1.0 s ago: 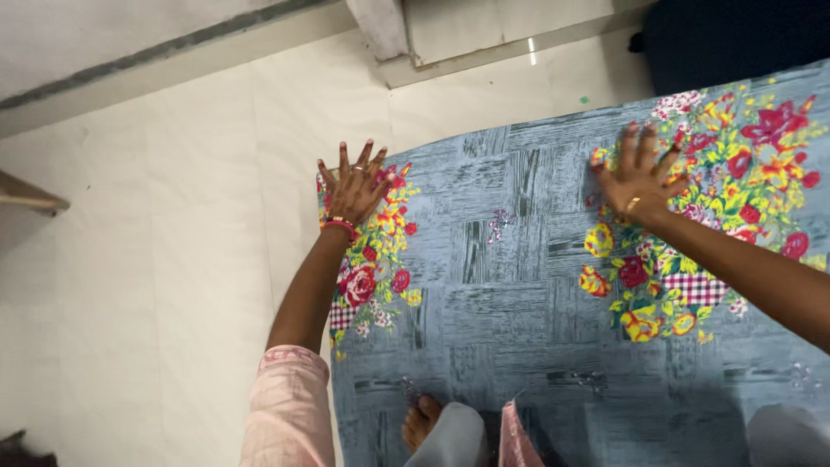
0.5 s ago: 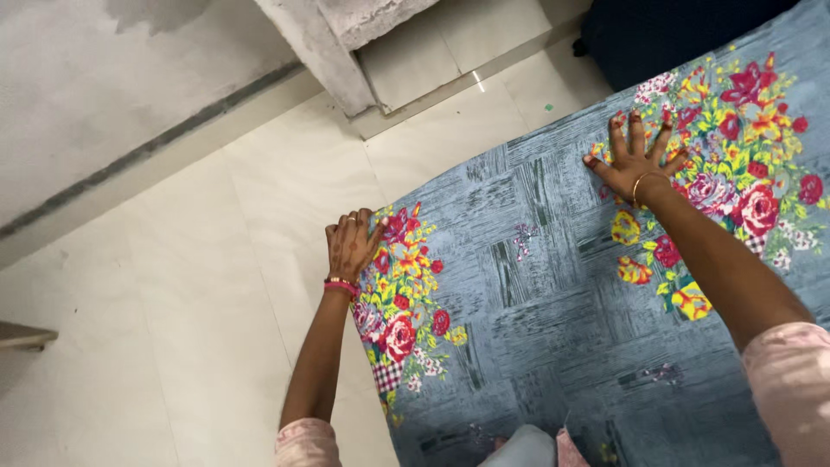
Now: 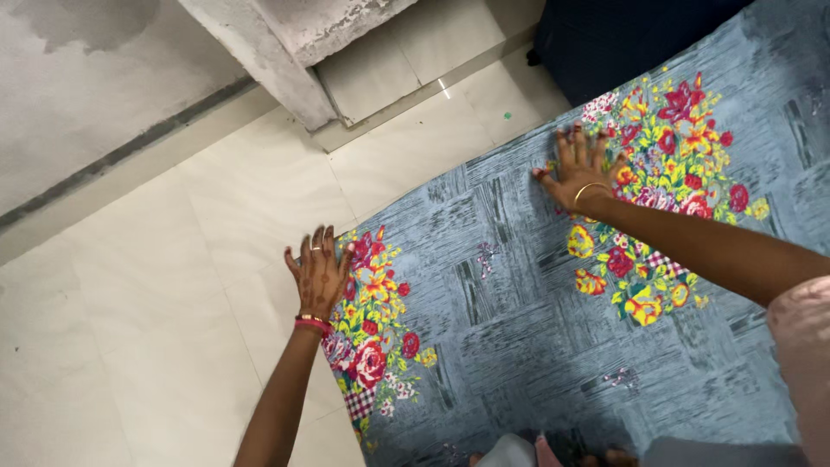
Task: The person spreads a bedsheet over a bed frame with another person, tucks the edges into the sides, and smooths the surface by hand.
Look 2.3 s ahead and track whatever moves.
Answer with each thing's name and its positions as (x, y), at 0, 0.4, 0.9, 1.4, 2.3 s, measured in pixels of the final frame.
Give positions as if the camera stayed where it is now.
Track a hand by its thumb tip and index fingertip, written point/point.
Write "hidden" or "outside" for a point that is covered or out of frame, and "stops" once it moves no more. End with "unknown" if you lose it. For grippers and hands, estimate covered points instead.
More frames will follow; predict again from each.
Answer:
blue floral bedsheet: (564, 292) (561, 266) (537, 224) (489, 191) (463, 350)
left hand: (352, 247)/(333, 230) (360, 244)/(340, 214) (351, 220)/(331, 193) (314, 199)/(291, 165) (292, 253)/(270, 221)
right hand: (534, 171)/(562, 132) (507, 150)/(531, 114) (493, 127)/(517, 94) (467, 105)/(490, 69) (334, 289)/(348, 245)

